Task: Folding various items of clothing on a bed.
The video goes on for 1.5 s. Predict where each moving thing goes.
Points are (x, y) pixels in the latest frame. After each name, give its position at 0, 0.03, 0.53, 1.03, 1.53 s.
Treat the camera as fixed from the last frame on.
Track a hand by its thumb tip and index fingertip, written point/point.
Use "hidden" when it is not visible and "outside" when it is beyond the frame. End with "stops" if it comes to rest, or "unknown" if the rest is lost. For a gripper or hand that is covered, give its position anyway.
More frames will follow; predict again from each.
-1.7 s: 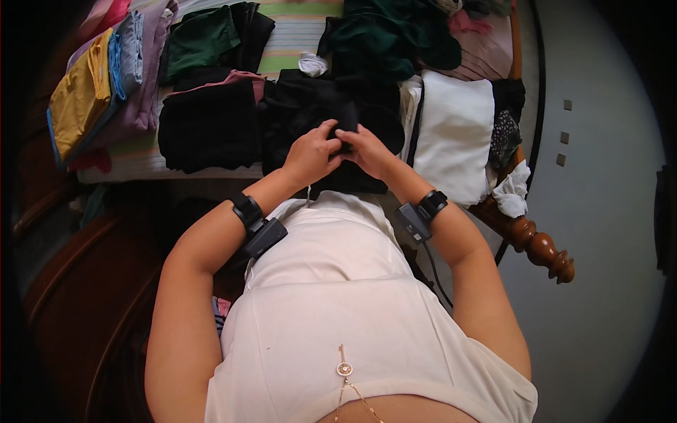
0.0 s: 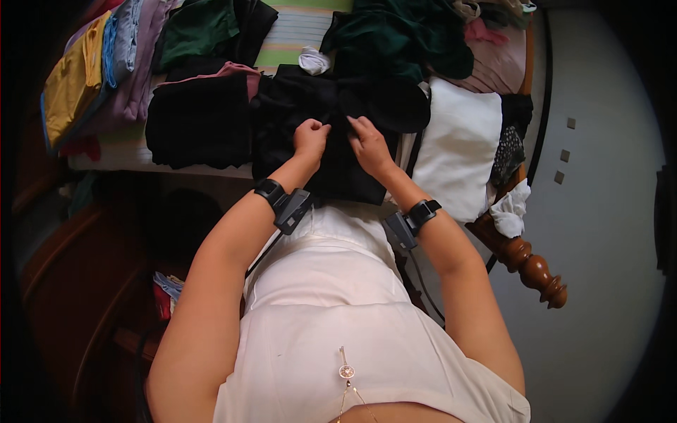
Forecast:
black garment with padded cups: (332, 131) (332, 131) (324, 131) (321, 131) (318, 136)
left hand: (328, 126)/(326, 131) (326, 125)/(324, 130) (307, 114)/(306, 114) (303, 120)/(302, 116) (300, 126)/(299, 124)
right hand: (352, 135)/(345, 116) (350, 138)/(340, 118) (333, 151)/(314, 131) (312, 140)/(307, 124) (325, 117)/(314, 86)

